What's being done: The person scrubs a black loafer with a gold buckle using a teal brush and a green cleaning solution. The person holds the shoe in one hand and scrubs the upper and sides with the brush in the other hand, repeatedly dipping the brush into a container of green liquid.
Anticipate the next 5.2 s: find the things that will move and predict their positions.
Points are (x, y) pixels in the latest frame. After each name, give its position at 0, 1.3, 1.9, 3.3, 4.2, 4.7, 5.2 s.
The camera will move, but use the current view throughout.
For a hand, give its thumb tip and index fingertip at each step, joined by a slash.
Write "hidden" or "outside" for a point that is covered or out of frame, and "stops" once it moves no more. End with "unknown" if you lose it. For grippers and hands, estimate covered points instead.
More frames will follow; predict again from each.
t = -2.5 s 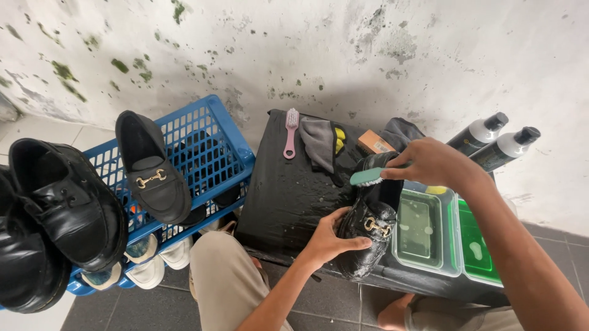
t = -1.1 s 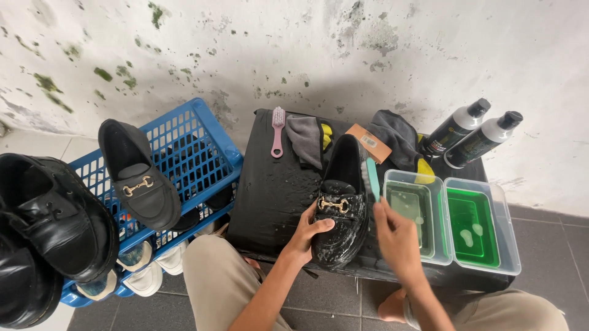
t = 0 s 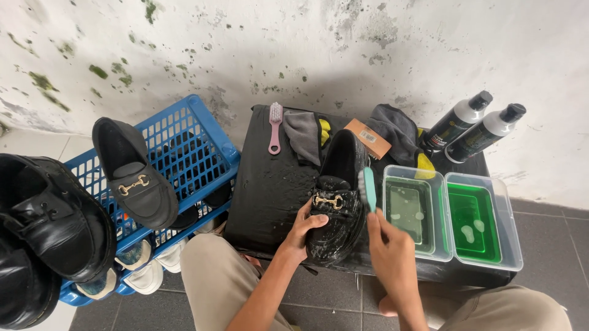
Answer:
teal scrub brush: (371, 195) (372, 157) (372, 220) (369, 175) (369, 167) (369, 192) (370, 195)
right hand: (370, 218)/(374, 212) (374, 170)/(373, 171) (371, 245)/(376, 238) (368, 192)/(369, 197) (370, 189)/(376, 178) (369, 225)/(379, 202) (372, 228)/(380, 204)

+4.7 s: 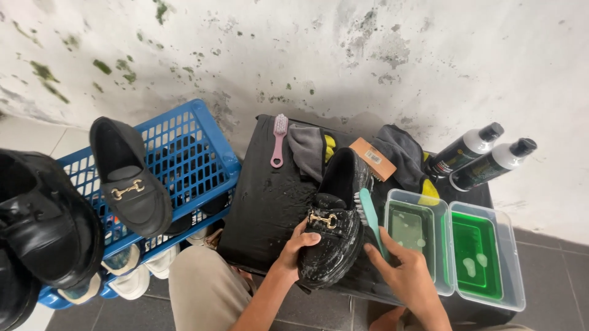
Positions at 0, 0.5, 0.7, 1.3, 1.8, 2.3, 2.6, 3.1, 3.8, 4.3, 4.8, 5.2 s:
teal scrub brush: (371, 218) (371, 221) (372, 221) (377, 185) (384, 201) (375, 203) (367, 215) (371, 214) (364, 254) (362, 260) (359, 251) (369, 237)
right hand: (369, 253)/(380, 228) (371, 256)/(380, 230) (372, 256)/(381, 231) (381, 208)/(384, 199) (383, 229)/(389, 208) (382, 227)/(385, 210) (378, 235)/(370, 231) (380, 230)/(374, 221) (375, 262)/(366, 248) (372, 269)/(365, 255) (370, 262)/(364, 246) (381, 250)/(378, 235)

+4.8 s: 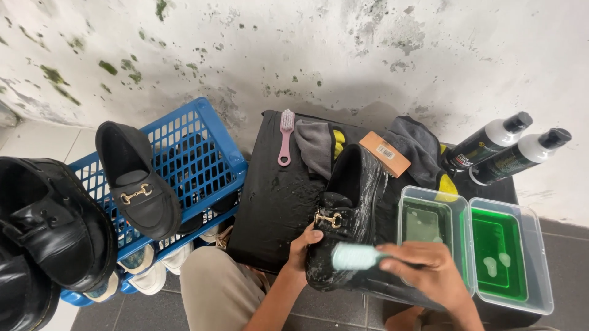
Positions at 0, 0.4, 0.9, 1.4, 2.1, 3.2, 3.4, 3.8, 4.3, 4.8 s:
soapy black loafer with gold buckle: (345, 216) (346, 215) (346, 215) (348, 216) (348, 219) (353, 225) stops
teal scrub brush: (372, 257) (382, 241) (379, 249) (401, 196) (401, 188) (404, 191) (404, 193) (399, 187) (399, 191) (399, 198)
left hand: (324, 233)/(340, 215) (322, 233)/(341, 217) (323, 232)/(340, 217) (328, 235)/(343, 217) (330, 234)/(345, 218) (335, 242)/(350, 221) stops
right hand: (383, 268)/(377, 251) (395, 255)/(392, 239) (391, 263)/(388, 245) (413, 211)/(411, 199) (412, 210)/(411, 200) (420, 211)/(413, 199) (422, 214)/(407, 204) (415, 211)/(398, 206) (417, 211)/(400, 203) (414, 220)/(394, 213)

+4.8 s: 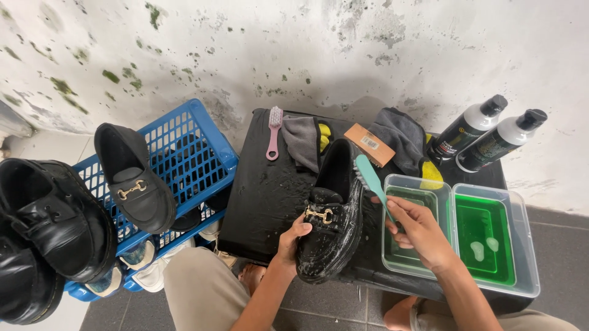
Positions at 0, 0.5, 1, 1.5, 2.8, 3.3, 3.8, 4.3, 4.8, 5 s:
soapy black loafer with gold buckle: (331, 211) (335, 211) (345, 214) (335, 205) (343, 203) stops
teal scrub brush: (375, 184) (377, 191) (389, 188) (379, 186) (356, 218) (357, 227) (360, 254) (362, 259) (372, 252) (370, 259)
left hand: (313, 226)/(329, 210) (324, 231)/(333, 222) (336, 244)/(341, 219) (325, 237)/(330, 203) (312, 206)/(332, 192) (304, 206)/(331, 192) stops
right hand: (389, 205)/(372, 200) (390, 208)/(375, 205) (398, 206)/(383, 205) (390, 206)/(374, 209) (374, 235)/(368, 217) (377, 238)/(367, 227) (377, 257)/(364, 245) (379, 258)/(366, 251) (391, 251)/(374, 244) (385, 256)/(371, 251)

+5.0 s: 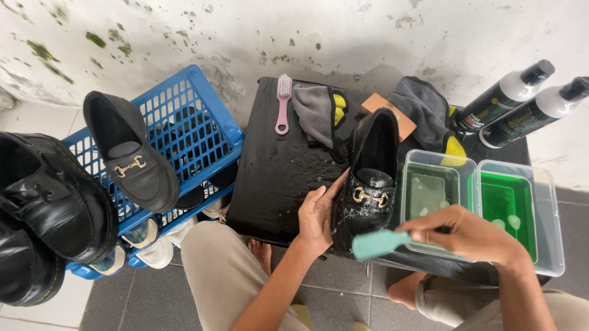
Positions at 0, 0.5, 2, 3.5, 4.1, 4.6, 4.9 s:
teal scrub brush: (394, 240) (388, 220) (398, 210) (396, 208) (400, 223) (409, 211) (401, 220)
left hand: (324, 186)/(351, 170) (323, 186)/(351, 170) (352, 193)/(348, 174) (359, 203)/(348, 172) (351, 202)/(346, 176) (358, 211)/(348, 177) (351, 205)/(346, 178)
right hand: (412, 238)/(395, 231) (408, 222)/(393, 212) (415, 207)/(418, 223) (409, 207)/(405, 208) (408, 221)/(408, 222) (422, 214)/(426, 215) (412, 222)/(420, 221)

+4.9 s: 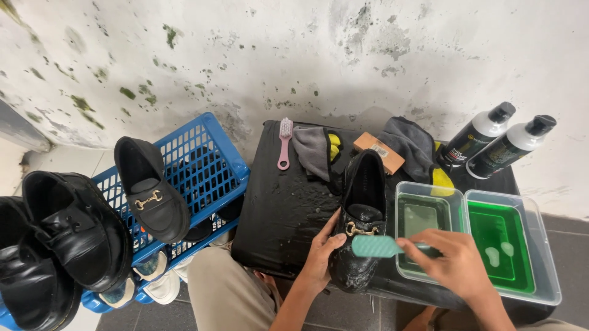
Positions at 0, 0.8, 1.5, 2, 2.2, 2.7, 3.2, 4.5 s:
teal scrub brush: (390, 246) (388, 236) (387, 232) (397, 236) (389, 255) (391, 242) (376, 262) (350, 240)
left hand: (344, 233)/(341, 208) (342, 232)/(342, 208) (343, 231)/(343, 208) (342, 231)/(344, 208) (343, 231)/(343, 207) (342, 231)/(343, 208) (336, 226)/(345, 207) (336, 218)/(352, 218)
right hand: (400, 248)/(408, 248) (400, 239)/(405, 239) (398, 239)/(399, 242) (408, 235)/(414, 244) (395, 252)/(404, 261) (403, 241)/(410, 243) (386, 275)/(388, 261) (358, 253)/(359, 235)

